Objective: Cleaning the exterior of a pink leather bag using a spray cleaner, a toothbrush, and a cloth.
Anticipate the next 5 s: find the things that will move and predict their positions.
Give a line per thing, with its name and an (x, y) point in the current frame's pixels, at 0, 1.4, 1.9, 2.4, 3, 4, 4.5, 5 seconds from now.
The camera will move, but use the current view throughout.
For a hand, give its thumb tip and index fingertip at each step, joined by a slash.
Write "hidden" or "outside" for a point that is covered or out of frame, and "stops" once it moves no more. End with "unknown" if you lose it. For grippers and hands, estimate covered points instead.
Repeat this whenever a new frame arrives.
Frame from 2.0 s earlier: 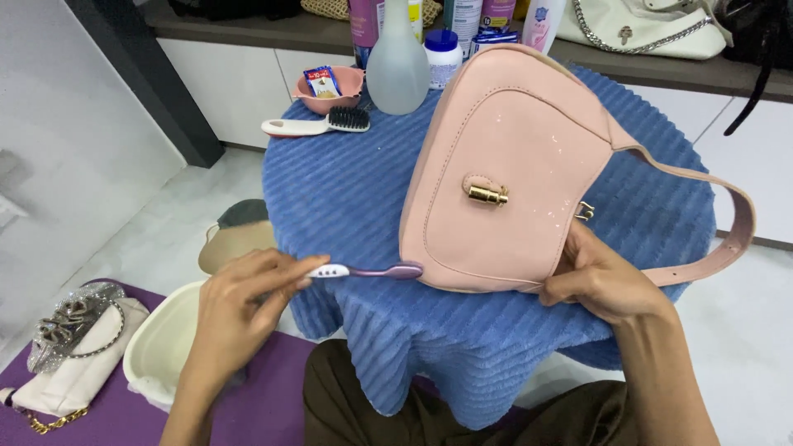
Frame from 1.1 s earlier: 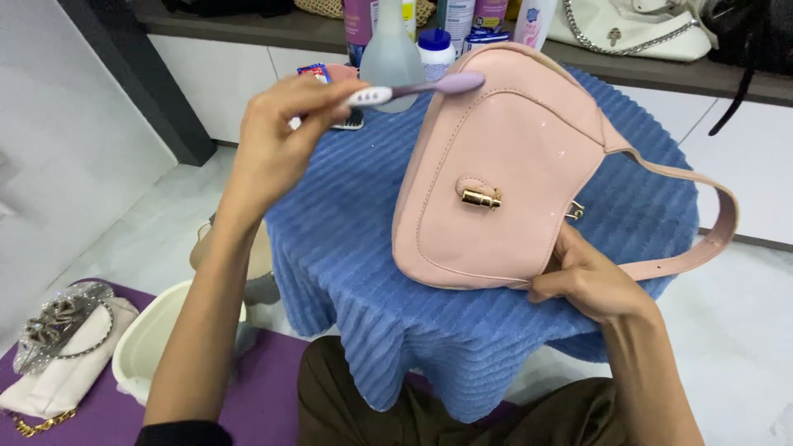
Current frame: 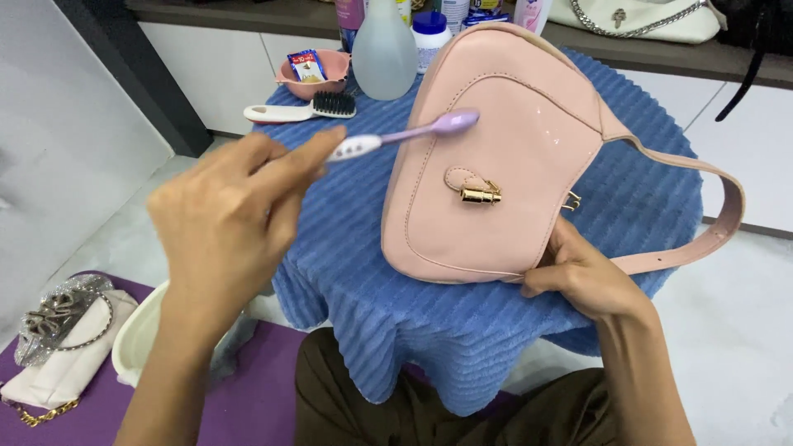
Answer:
pink leather shoulder bag: (491, 159) (490, 160) (491, 158) (489, 158) (488, 159) (479, 165) (502, 137) (487, 135)
purple and white toothbrush: (362, 145) (391, 254) (356, 222) (402, 227) (378, 211) (369, 114) (436, 111) (461, 148)
left hand: (304, 157)/(334, 125) (347, 280)/(365, 255) (321, 247)/(334, 212) (364, 256)/(377, 223) (343, 241)/(358, 205) (332, 152)/(345, 106) (407, 171)/(415, 162) (416, 211)/(424, 209)
right hand: (534, 291)/(505, 204) (531, 290)/(498, 205) (530, 283)/(502, 203) (529, 281)/(500, 214) (525, 283)/(496, 210) (517, 285)/(487, 215) (493, 266)/(479, 202) (493, 258)/(479, 219)

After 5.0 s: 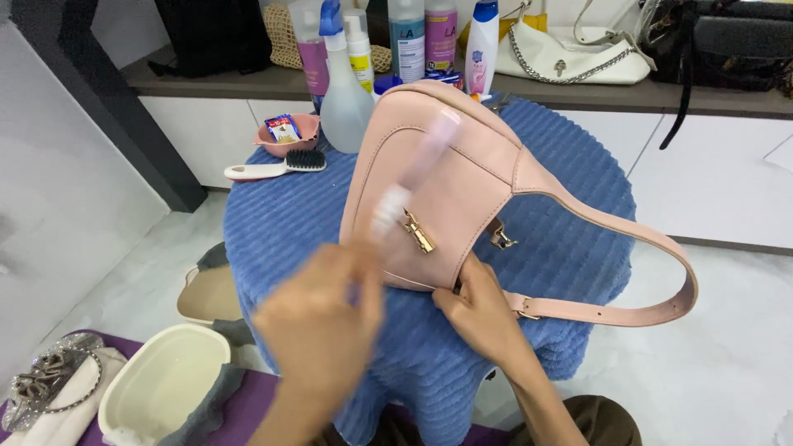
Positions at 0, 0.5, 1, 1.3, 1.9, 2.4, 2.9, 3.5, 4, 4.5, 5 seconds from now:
pink leather shoulder bag: (431, 186) (430, 184) (430, 182) (430, 182) (434, 182) (431, 181) (429, 180) (436, 188) (441, 185) stops
purple and white toothbrush: (393, 204) (438, 216) (462, 223) (436, 199) (394, 204) (461, 233) (453, 199) (360, 178) (368, 196) (442, 220) (402, 228)
left hand: (357, 261)/(364, 260) (398, 271)/(412, 211) (418, 278)/(434, 215) (395, 257)/(406, 195) (358, 254)/(367, 206) (420, 281)/(436, 226) (415, 268)/(424, 198) (340, 228)/(336, 179) (339, 236)/(338, 235) (410, 254)/(412, 252) (359, 261)/(375, 231)
right hand: (446, 297)/(432, 261) (446, 299)/(431, 251) (437, 292)/(432, 247) (446, 297)/(430, 257) (449, 298)/(436, 240) (435, 287)/(433, 252) (439, 296)/(431, 251) (448, 300)/(434, 243) (449, 302)/(437, 227) (452, 310)/(451, 232) (454, 300)/(443, 236)

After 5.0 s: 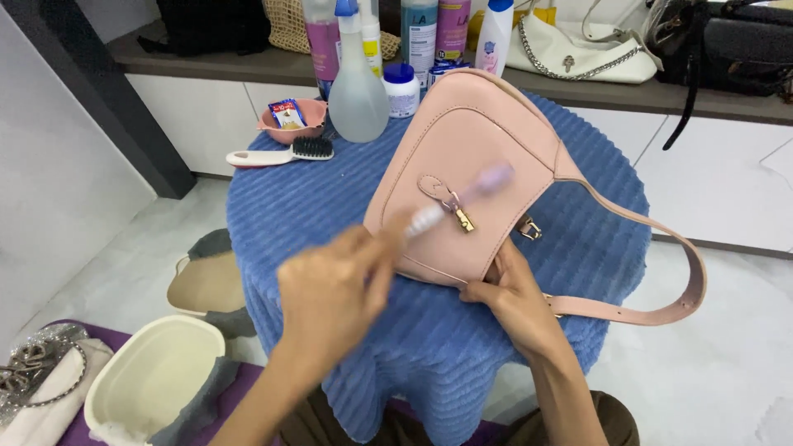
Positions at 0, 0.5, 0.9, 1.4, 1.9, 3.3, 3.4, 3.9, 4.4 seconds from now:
pink leather shoulder bag: (463, 176) (458, 176) (462, 176) (457, 176) (461, 176) (485, 174) stops
purple and white toothbrush: (425, 219) (422, 244) (410, 279) (431, 298) (395, 267) (425, 301) (373, 266) (391, 300) (345, 253)
left hand: (380, 252)/(397, 221) (377, 272)/(401, 234) (379, 308)/(392, 273) (397, 321)/(411, 290) (368, 294)/(377, 261) (388, 326)/(399, 291) (345, 298)/(351, 260) (355, 319)/(374, 288) (315, 279)/(328, 248)
right hand: (469, 294)/(458, 230) (467, 297)/(456, 235) (467, 297)/(458, 227) (465, 294)/(463, 253) (466, 299)/(457, 229) (509, 266)/(504, 214) (510, 271)/(499, 203) (515, 251)/(501, 208) (504, 266)/(497, 212)

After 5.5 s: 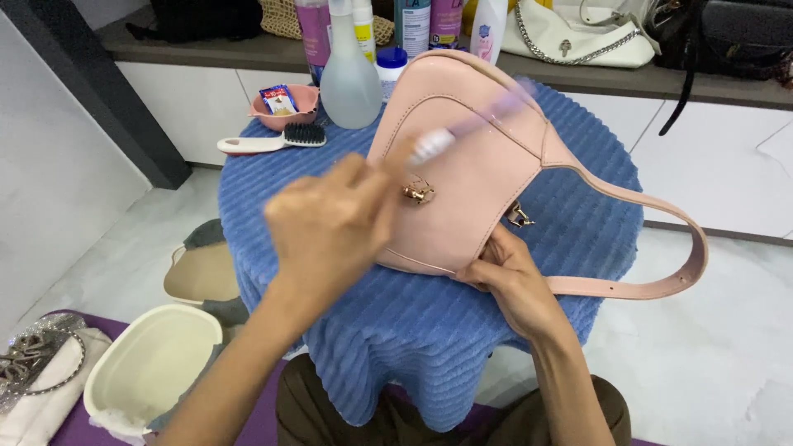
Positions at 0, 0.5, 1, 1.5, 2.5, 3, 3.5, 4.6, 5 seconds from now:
purple and white toothbrush: (432, 145) (419, 158) (403, 139) (452, 200) (352, 267) (349, 252) (381, 264) (403, 262) (385, 259)
left hand: (384, 171)/(393, 146) (387, 190)/(394, 147) (391, 181)/(393, 131) (429, 249)/(450, 186) (338, 291)/(344, 259) (329, 280)/(330, 246) (368, 293)/(368, 259) (381, 289)/(386, 254) (370, 283)/(373, 254)
right hand: (463, 275)/(449, 231) (460, 271)/(447, 222) (464, 272)/(447, 223) (461, 270)/(445, 215) (468, 254)/(453, 217) (449, 217)/(459, 188) (441, 199)/(450, 184) (491, 196)/(470, 187) (489, 200)/(470, 190)

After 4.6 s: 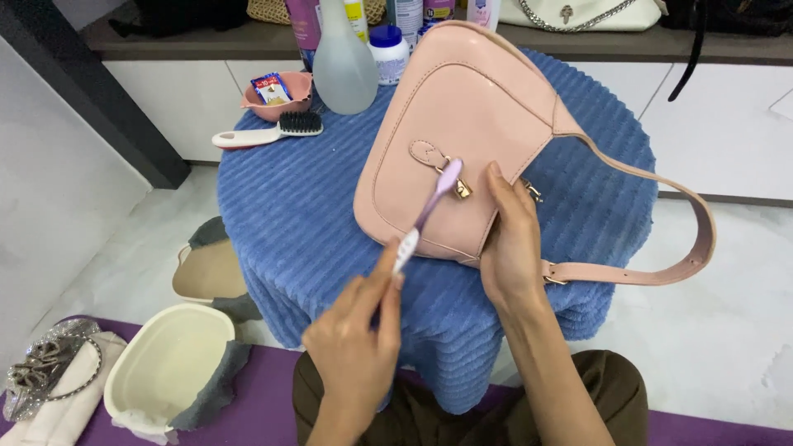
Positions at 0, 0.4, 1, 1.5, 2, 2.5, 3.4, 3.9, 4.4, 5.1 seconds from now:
pink leather shoulder bag: (455, 144) (456, 143) (457, 142) (457, 144) (457, 142) (455, 142) (510, 128) (635, 139) (618, 127) (457, 153)
purple and white toothbrush: (408, 247) (394, 244) (401, 241) (426, 265) (384, 252) (414, 256) (301, 122) (287, 155) stops
grey and pink cloth: (217, 382) (217, 382) (217, 382) (217, 382) (217, 382) (217, 382) (217, 382) (217, 382) (240, 313) (488, 252)
left hand: (387, 278)/(389, 242) (375, 272)/(376, 242) (377, 271)/(379, 236) (384, 289)/(395, 259) (354, 279)/(349, 249) (384, 285)/(380, 271) (302, 130)/(287, 118) (218, 293)/(215, 305) (234, 305)/(238, 311) (497, 267)/(504, 221)
right hand: (498, 174)/(474, 166) (495, 179)/(474, 169) (536, 176)/(495, 143) (549, 177)/(480, 146) (550, 179)/(480, 151) (545, 180)/(480, 150) (600, 162)/(541, 137) (692, 235)/(685, 224) (702, 213)/(654, 165) (522, 161)/(473, 147)

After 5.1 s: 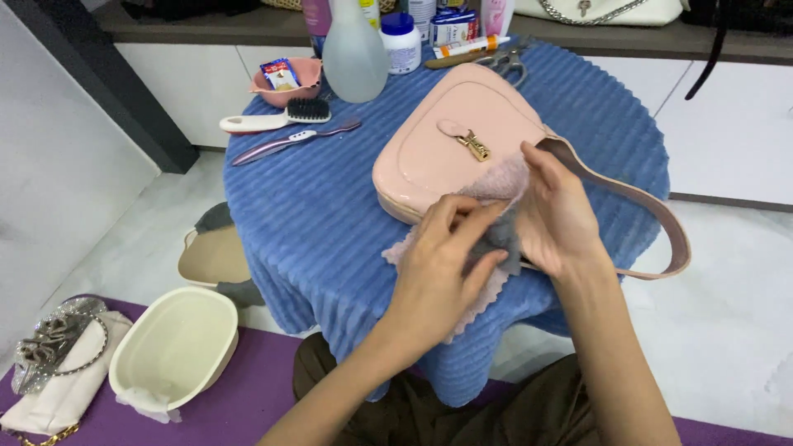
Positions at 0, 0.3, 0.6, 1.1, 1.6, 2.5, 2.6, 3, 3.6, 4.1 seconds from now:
grey and pink cloth: (483, 235) (470, 242) (404, 202) (425, 212) (379, 212) (428, 74) (404, 131) (431, 79) (551, 109) (541, 149)
left hand: (496, 254)/(504, 208) (453, 237)/(473, 228) (384, 187)/(390, 179) (416, 206)/(422, 178) (383, 228)/(365, 186) (427, 62)/(417, 33) (396, 117)/(387, 86) (430, 54)/(418, 16) (555, 130)/(569, 77) (529, 169)/(540, 136)
right hand: (524, 150)/(477, 136) (519, 152)/(468, 150) (520, 148)/(465, 142) (523, 158)/(471, 146) (518, 171)/(475, 152) (544, 168)/(460, 147) (549, 167)/(466, 144) (533, 175)/(466, 158) (454, 223)/(454, 175) (460, 240)/(454, 202)

